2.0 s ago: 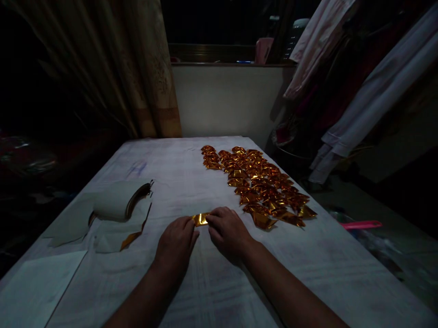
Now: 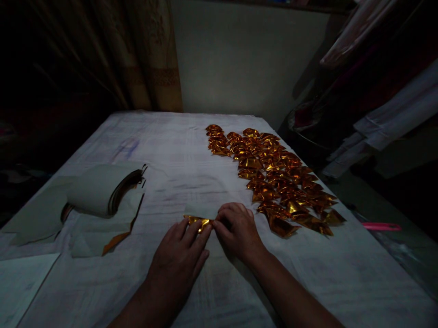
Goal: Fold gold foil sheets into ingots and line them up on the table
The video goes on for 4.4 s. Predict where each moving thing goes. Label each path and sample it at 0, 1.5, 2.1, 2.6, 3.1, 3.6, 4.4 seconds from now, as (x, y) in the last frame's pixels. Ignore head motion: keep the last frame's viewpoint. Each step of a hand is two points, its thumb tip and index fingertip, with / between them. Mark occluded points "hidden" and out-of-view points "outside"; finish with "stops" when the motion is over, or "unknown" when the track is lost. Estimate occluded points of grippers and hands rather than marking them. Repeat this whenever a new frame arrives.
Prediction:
gold foil sheet: (198, 222) (199, 225) (202, 224) (203, 227) (203, 231) (201, 223) (203, 221)
left hand: (202, 246)/(213, 227) (201, 248)/(213, 233) (189, 231)/(195, 221) (194, 234)/(196, 229) (192, 234)/(194, 233) (189, 229)/(191, 225) (190, 228)/(194, 225)
right hand: (216, 220)/(216, 224) (217, 234)/(206, 225) (209, 238)/(206, 223) (208, 233)/(209, 223) (212, 232)/(210, 228) (210, 218)/(213, 223) (213, 217)/(208, 211)

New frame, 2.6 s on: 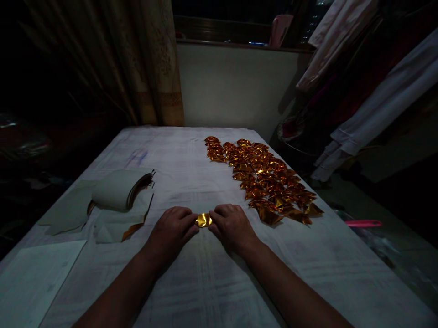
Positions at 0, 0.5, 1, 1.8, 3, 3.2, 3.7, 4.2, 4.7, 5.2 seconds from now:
gold foil sheet: (204, 220) (204, 223) (202, 217) (204, 215) (201, 215) (201, 216) (204, 216) (208, 225) (212, 221) (213, 227)
left hand: (197, 225)/(198, 221) (195, 224)/(196, 225) (193, 220)/(194, 218) (193, 220)/(196, 219) (189, 246)/(194, 224) (185, 239)/(191, 225) (197, 224)/(197, 219) (194, 224)/(197, 225) (213, 237)/(215, 223) (208, 231)/(211, 229)
right hand: (209, 225)/(209, 217) (212, 223)/(209, 220) (210, 213)/(213, 217) (212, 211)/(208, 207) (207, 231)/(207, 209) (207, 230)/(207, 210) (212, 228)/(209, 211) (229, 216)/(220, 208) (228, 223)/(218, 212) (225, 227)/(213, 221)

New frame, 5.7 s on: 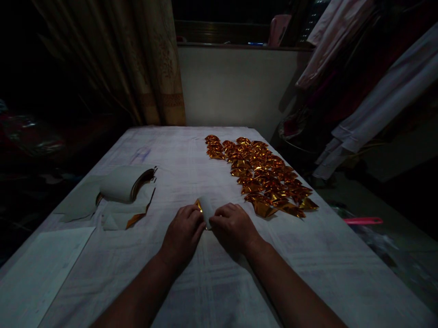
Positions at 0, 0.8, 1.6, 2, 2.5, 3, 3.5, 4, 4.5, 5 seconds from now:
left hand: (203, 222)/(204, 222) (202, 224)/(201, 226) (203, 226)/(202, 225) (204, 226)/(202, 225) (206, 223)/(203, 224) (190, 222)/(197, 220) (200, 224)/(201, 226) (197, 220)/(199, 224) stops
right hand: (212, 224)/(210, 224) (210, 222)/(210, 224) (210, 221)/(210, 220) (212, 218)/(211, 218) (214, 217)/(212, 218) (229, 212)/(219, 206) (221, 219)/(213, 208) (216, 214)/(211, 213) (206, 231)/(202, 213) (206, 218)/(203, 217)

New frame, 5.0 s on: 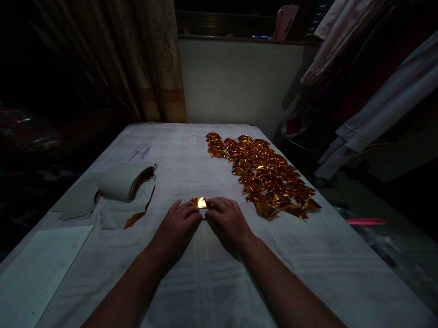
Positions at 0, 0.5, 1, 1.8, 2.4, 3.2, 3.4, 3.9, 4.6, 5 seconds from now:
left hand: (196, 222)/(203, 220) (200, 225)/(207, 220) (199, 228)/(211, 218) (200, 228)/(211, 220) (199, 226)/(208, 219) (182, 218)/(183, 217) (179, 221)/(184, 214) (189, 220)/(192, 217) stops
right hand: (207, 218)/(203, 216) (213, 215)/(210, 213) (215, 213)/(212, 212) (212, 213)/(212, 211) (214, 211)/(209, 209) (208, 214)/(205, 210) (208, 215)/(204, 215) (204, 223)/(201, 215) (201, 225)/(202, 216) (203, 218)/(201, 215)

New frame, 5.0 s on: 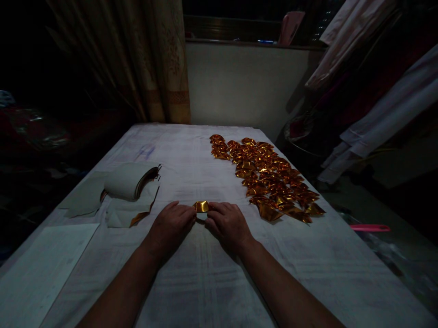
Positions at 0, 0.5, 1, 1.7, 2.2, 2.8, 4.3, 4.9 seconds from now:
left hand: (193, 218)/(196, 218) (196, 217)/(195, 219) (191, 213)/(192, 211) (190, 216)/(198, 210) (180, 228)/(196, 214) (194, 229)/(208, 218) (192, 207)/(192, 208) (192, 205)/(190, 213)
right hand: (206, 220)/(204, 217) (211, 216)/(207, 214) (214, 212)/(211, 213) (198, 227)/(196, 208) (204, 229)/(207, 208) (206, 227)/(207, 207) (215, 206)/(210, 208) (218, 205)/(213, 209)

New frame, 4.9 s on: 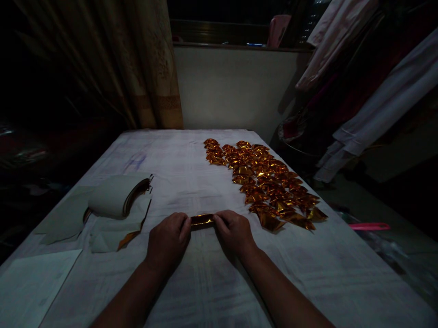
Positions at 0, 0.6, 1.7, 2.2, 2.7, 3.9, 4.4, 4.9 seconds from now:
gold foil sheet: (202, 220) (202, 220) (201, 221) (215, 172) (216, 169) stops
left hand: (188, 219)/(186, 227) (190, 220)/(190, 228) (190, 219)/(188, 229) (181, 211)/(181, 225) (181, 212)/(181, 227) (128, 195)/(122, 186) (122, 203)/(121, 197) (117, 202)/(124, 204)
right hand: (216, 216)/(212, 220) (215, 217)/(211, 223) (215, 217)/(213, 223) (227, 171)/(227, 174) (228, 166)/(230, 169) (213, 216)/(207, 210) stops

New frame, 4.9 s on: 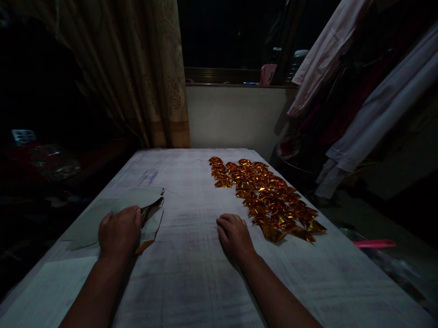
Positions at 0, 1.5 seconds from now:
gold foil sheet: (139, 200) (196, 230)
left hand: (138, 211)/(142, 214) (190, 248)/(200, 239)
right hand: (221, 228)/(214, 222) (212, 236)/(207, 230)

